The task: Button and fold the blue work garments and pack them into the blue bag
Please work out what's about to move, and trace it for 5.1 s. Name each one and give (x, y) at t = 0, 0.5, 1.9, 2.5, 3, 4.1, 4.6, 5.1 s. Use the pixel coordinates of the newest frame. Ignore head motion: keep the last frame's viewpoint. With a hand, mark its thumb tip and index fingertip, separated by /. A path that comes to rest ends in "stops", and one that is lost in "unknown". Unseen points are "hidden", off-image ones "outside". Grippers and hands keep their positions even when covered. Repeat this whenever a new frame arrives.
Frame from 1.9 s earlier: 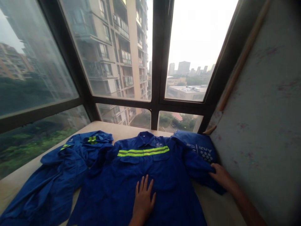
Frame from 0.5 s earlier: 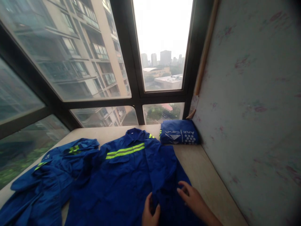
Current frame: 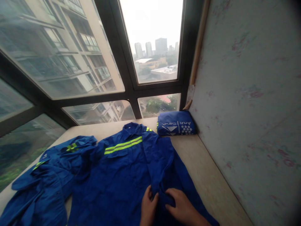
blue work shirt with neon stripes: (128, 175) (130, 174) (134, 170) (133, 180) (133, 185) (134, 185) (135, 185) hidden
left hand: (159, 193)/(154, 185) (154, 188)/(150, 183) (145, 146)/(142, 139) (162, 196)/(159, 181) (167, 199)/(165, 182) (177, 216)/(175, 200) outside outside
right hand: (169, 207)/(165, 196) (200, 216)/(197, 209) (183, 147)/(182, 146) (189, 197)/(188, 184) (188, 191)/(189, 193) (198, 203)/(195, 191) (192, 191)/(190, 188) unknown

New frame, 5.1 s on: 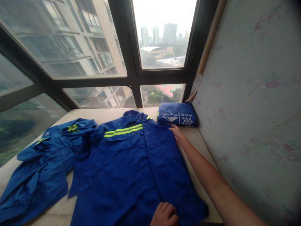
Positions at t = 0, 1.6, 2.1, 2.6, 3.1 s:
blue work shirt with neon stripes: hidden hidden (134, 169) (127, 172) (138, 166)

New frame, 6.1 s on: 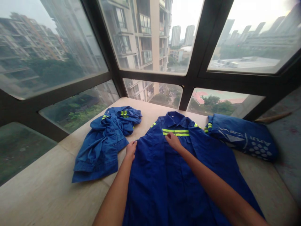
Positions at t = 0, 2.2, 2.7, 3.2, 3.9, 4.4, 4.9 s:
blue work shirt with neon stripes: (181, 171) hidden hidden (183, 172) (177, 165) stops

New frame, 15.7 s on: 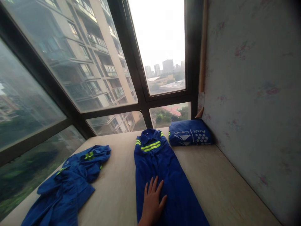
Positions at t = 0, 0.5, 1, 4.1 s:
left hand: (164, 197)/(163, 182) (142, 156)/(138, 150) (144, 157)/(140, 151) (138, 192)/(136, 187)

